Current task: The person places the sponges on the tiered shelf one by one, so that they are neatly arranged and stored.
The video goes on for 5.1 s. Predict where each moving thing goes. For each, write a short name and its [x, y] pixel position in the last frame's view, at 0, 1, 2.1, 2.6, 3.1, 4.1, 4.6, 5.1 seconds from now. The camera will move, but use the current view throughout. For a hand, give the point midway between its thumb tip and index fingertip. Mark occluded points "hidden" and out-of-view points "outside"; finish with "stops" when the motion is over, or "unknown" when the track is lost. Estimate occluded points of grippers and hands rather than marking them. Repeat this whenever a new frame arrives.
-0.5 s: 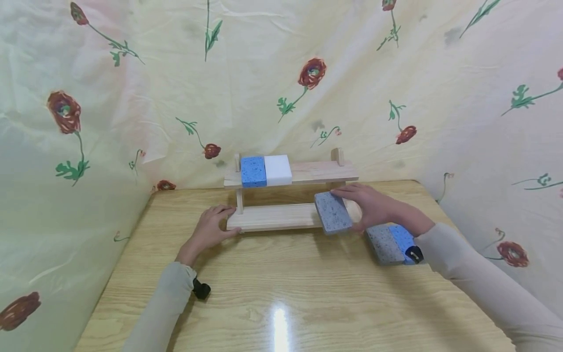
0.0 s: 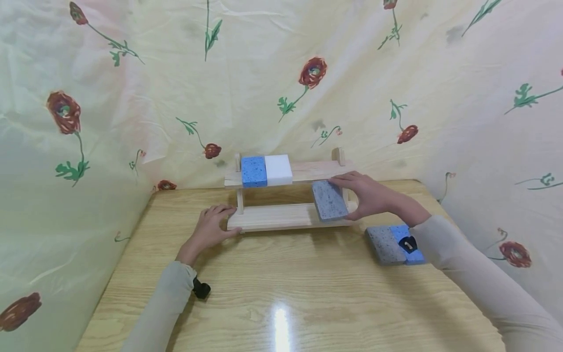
gray speckled sponge: [330, 200] [322, 176] [313, 169] [308, 168] [306, 168] stops
right hand: [346, 199] [339, 175] [329, 168] [324, 167] [323, 167] stops

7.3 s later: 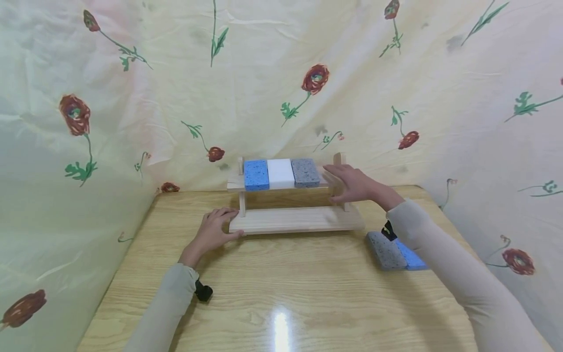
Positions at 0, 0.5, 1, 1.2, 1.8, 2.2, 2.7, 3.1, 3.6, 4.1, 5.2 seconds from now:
right hand: [336, 182] [346, 192] [358, 205] [362, 212] [380, 238] [389, 246] [395, 250] [396, 250] [396, 249] [393, 249] [399, 240]

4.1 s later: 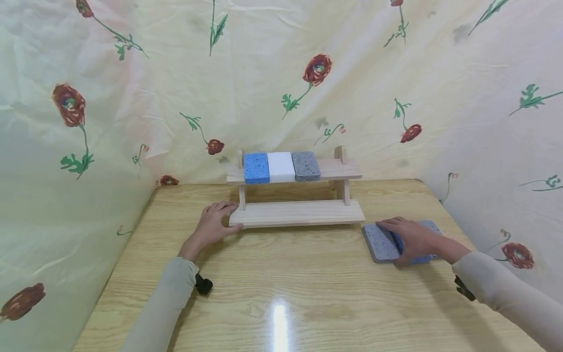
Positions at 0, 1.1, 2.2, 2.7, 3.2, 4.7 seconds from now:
gray speckled sponge: [382, 242] [387, 236] [379, 206] [373, 196] [362, 182] [341, 166]
right hand: [394, 243] [400, 235] [394, 206] [387, 195] [378, 183] [355, 166]

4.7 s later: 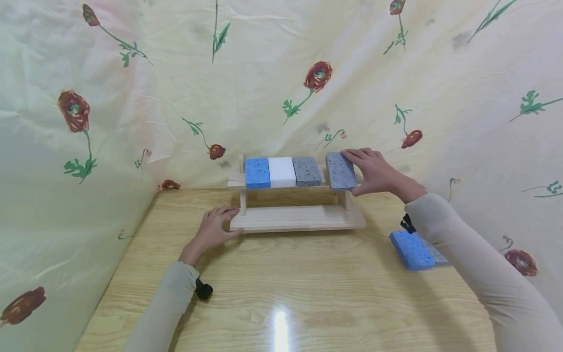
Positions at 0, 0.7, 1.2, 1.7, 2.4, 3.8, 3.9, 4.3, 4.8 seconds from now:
right hand: [356, 171] [352, 169] [349, 168] [346, 168] [344, 169] [345, 171] [345, 171] [349, 170] [357, 176]

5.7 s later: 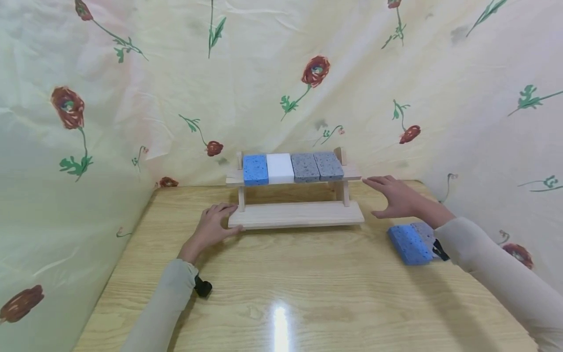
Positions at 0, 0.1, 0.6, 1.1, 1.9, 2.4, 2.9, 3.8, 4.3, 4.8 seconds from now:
blue sponge: [410, 244] [410, 244] [410, 244] [410, 244] [410, 244] [409, 245] [409, 244] [404, 243] [399, 240] [393, 236]
right hand: [377, 197] [379, 198] [386, 206] [397, 218] [418, 241] [420, 247] [422, 248] [417, 243] [411, 240] [405, 236]

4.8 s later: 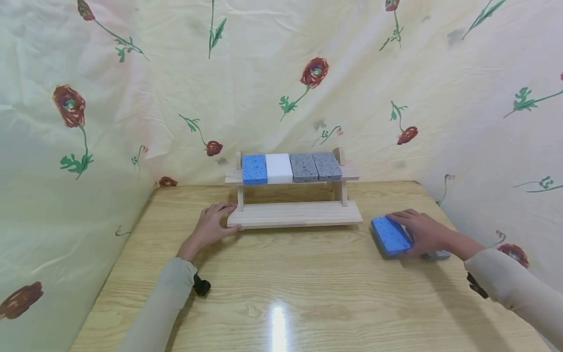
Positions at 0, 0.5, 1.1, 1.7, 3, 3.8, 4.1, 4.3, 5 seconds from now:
blue sponge: [391, 236] [384, 227] [369, 219] [348, 214] [301, 218] [274, 218] [268, 218] [264, 218] [261, 218]
right hand: [403, 236] [396, 226] [383, 219] [361, 214] [314, 217] [287, 217] [280, 217] [276, 217] [272, 217]

